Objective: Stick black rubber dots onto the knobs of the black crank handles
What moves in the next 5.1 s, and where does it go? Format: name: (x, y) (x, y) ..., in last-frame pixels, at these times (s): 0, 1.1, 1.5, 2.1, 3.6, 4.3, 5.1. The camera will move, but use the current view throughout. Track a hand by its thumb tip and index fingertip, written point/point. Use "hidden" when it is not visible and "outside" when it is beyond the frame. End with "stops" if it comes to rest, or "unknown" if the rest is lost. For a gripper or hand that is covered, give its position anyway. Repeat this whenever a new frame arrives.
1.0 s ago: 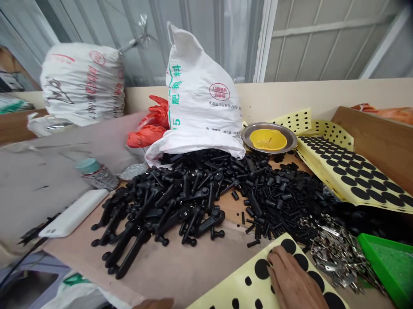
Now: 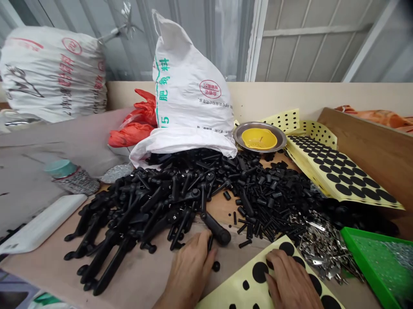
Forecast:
black crank handle: (210, 241) (193, 243) (234, 280) (263, 296) (262, 300) (255, 299) hidden
black rubber dot: (260, 272) (282, 279) (292, 282) (292, 302) (277, 302) (273, 301) hidden
left hand: (208, 247)/(213, 242) (191, 247)/(199, 240) (239, 307)/(241, 268) outside/(275, 292) (260, 304)/(268, 286) (262, 301)/(266, 289) unknown

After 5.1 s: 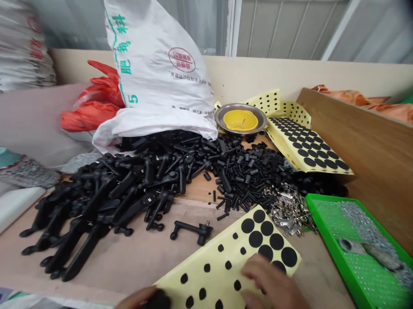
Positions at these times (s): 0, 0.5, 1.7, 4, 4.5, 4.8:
black crank handle: (191, 228) (191, 228) (192, 230) (194, 230) (228, 247) (233, 255)
black rubber dot: (289, 256) (289, 256) (289, 256) hidden (254, 256) (248, 257)

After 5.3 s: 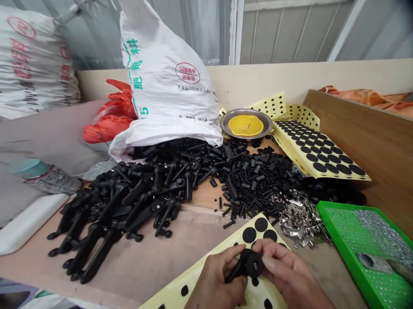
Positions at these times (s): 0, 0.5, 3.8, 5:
black crank handle: hidden hidden (219, 184) (249, 276)
left hand: (249, 283)/(251, 249) (248, 286)/(256, 250) (214, 190)/(217, 178) (236, 289)/(253, 269)
right hand: (267, 257)/(268, 266) (262, 258)/(264, 267) (269, 245)/(265, 252) (264, 249)/(263, 257)

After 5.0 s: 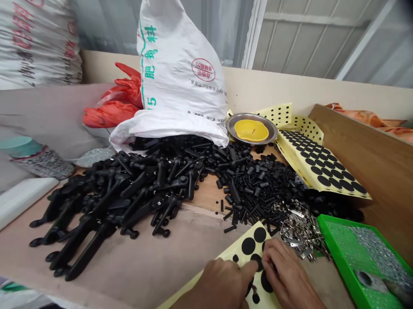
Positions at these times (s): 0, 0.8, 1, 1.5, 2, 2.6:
black crank handle: (249, 286) (248, 283) (248, 282) (248, 280) (239, 280) (241, 290)
black rubber dot: (256, 262) (256, 262) (256, 262) (258, 267) (263, 280) (255, 281)
left hand: (236, 299)/(253, 279) (254, 303)/(255, 280) (252, 306)/(254, 279) (234, 289)/(250, 274) (245, 292)/(246, 269) (244, 272)/(251, 267)
right hand: (266, 258)/(264, 267) (269, 264)/(267, 273) (267, 265)/(266, 275) (269, 275)/(265, 280) (280, 283)/(278, 289) (269, 280)/(270, 290)

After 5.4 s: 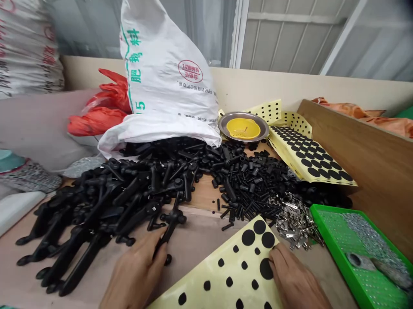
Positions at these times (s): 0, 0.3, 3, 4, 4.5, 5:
black crank handle: (168, 232) (179, 239) (249, 287) (251, 281) (246, 280) (245, 284)
black rubber dot: (267, 269) (267, 269) (275, 273) (262, 279) (259, 280) (257, 285)
left hand: (163, 241)/(168, 229) (175, 249)/(180, 237) (235, 302)/(249, 274) (247, 268)/(261, 273) (249, 283)/(261, 278) (240, 301)/(254, 273)
right hand: (284, 267)/(270, 266) (283, 273)/(269, 268) (291, 276)/(280, 267) (275, 281)/(266, 271) (272, 282)/(264, 272) (275, 290)/(273, 291)

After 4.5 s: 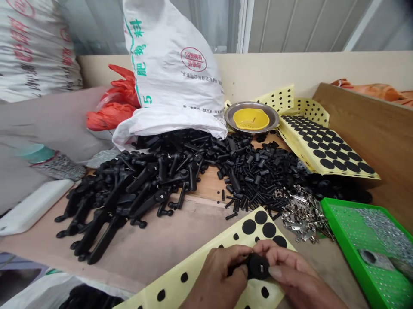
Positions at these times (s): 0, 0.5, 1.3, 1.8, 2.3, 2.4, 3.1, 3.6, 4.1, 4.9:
black crank handle: (247, 266) (246, 270) (247, 271) (245, 268) (242, 269) (241, 268) (242, 269) (243, 271) (242, 274) (246, 267)
left hand: (249, 268)/(262, 266) (241, 284)/(256, 261) (245, 261)/(259, 258) (249, 269)/(258, 260) (246, 269)/(252, 257) (245, 269)/(250, 254) (246, 271)/(248, 254) (248, 274)/(249, 259) (248, 273)/(252, 263) (252, 268)/(254, 248)
right hand: (272, 270)/(264, 260) (273, 277)/(272, 278) (267, 275)/(267, 275) (267, 273)/(269, 278) (263, 278)/(266, 282) (266, 279)/(266, 285) (264, 271)/(268, 282) (265, 266)/(271, 279) (262, 264)/(267, 278) unknown

